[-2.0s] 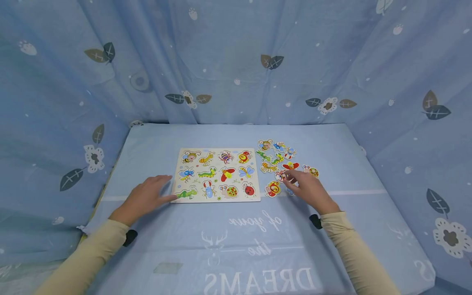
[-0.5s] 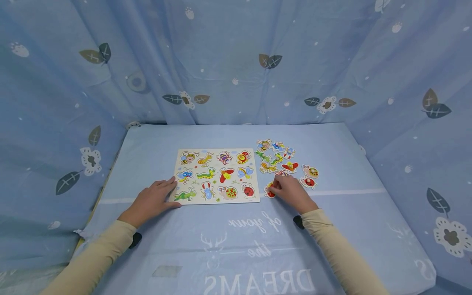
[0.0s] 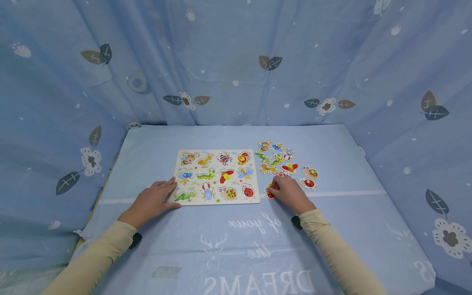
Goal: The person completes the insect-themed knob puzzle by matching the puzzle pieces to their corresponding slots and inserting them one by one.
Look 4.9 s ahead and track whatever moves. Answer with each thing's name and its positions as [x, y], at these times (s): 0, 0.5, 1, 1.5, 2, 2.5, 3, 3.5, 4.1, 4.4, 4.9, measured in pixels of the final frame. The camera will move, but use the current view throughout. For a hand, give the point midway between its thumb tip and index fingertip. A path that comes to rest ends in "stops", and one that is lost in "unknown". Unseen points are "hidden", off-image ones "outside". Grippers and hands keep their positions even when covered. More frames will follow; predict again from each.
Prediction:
red and yellow bug puzzle piece: [271, 191] [270, 192] [270, 188] [268, 190] [268, 190] [268, 190] [267, 188] [265, 185] [262, 183] [260, 181] [258, 179]
right hand: [267, 192] [268, 191] [268, 190] [269, 191] [267, 192] [267, 191] [266, 188] [264, 185] [261, 181] [259, 180] [257, 178]

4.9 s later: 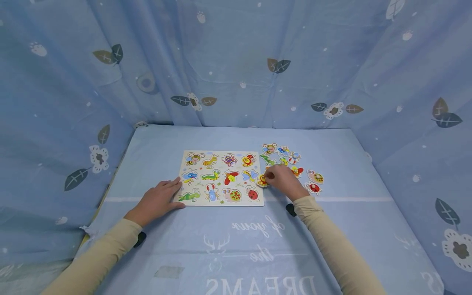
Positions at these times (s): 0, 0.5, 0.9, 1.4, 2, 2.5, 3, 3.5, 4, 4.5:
red and yellow bug puzzle piece: [263, 181] [262, 179] [261, 178] [260, 178] [258, 175] [256, 170] [252, 167] [248, 163] stops
right hand: [262, 180] [261, 177] [260, 177] [259, 177] [257, 175] [256, 170] [251, 166] [247, 162] [246, 159] [244, 160]

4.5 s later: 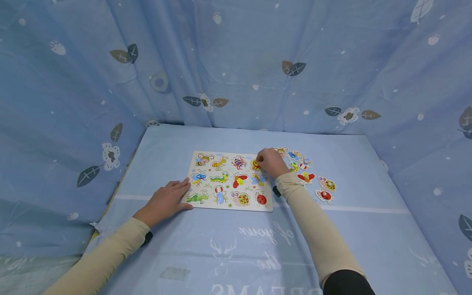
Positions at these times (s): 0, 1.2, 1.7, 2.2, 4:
right hand: [254, 163] [259, 164] [276, 156] stops

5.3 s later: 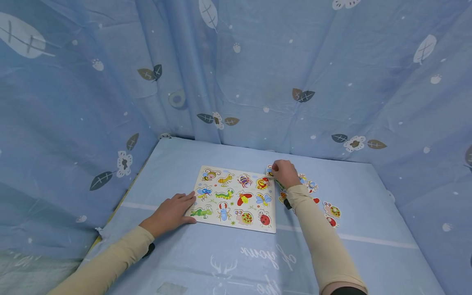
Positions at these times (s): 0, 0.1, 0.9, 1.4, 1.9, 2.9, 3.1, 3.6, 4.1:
bee puzzle piece: [271, 172] [270, 172] [258, 170] [251, 170] [243, 172] [227, 174] [224, 175] [217, 175] [209, 175]
right hand: [270, 171] [268, 171] [256, 170] [250, 170] [243, 171] [225, 173] [223, 174] [216, 175] [210, 175]

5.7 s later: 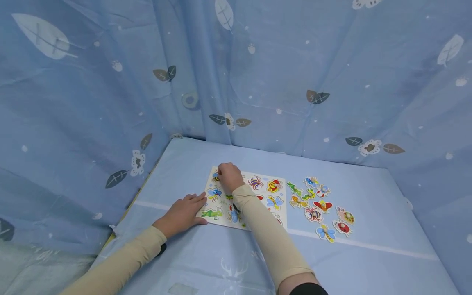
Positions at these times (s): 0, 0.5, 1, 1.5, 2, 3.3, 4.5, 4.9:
green grasshopper puzzle piece: [294, 188] [294, 188] [294, 188] [294, 188] [294, 188] [293, 187] [286, 184] [281, 184]
right hand: [216, 176] [217, 178] [236, 173] [271, 178] [295, 186] [289, 187] [284, 186] [279, 187]

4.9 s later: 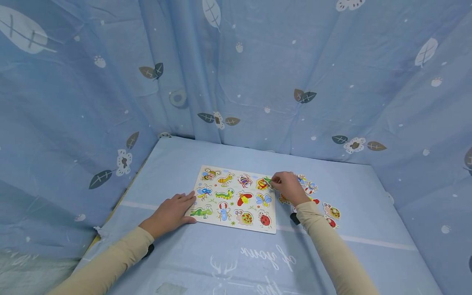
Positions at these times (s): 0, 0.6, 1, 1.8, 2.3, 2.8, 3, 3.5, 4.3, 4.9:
green grasshopper puzzle piece: [271, 182] [262, 182] [254, 183] [240, 187] [232, 191] [223, 196] [220, 199] [210, 204] [198, 210] [196, 213]
right hand: [268, 185] [259, 185] [252, 186] [239, 190] [233, 194] [225, 199] [221, 201] [212, 205] [201, 211] [199, 212]

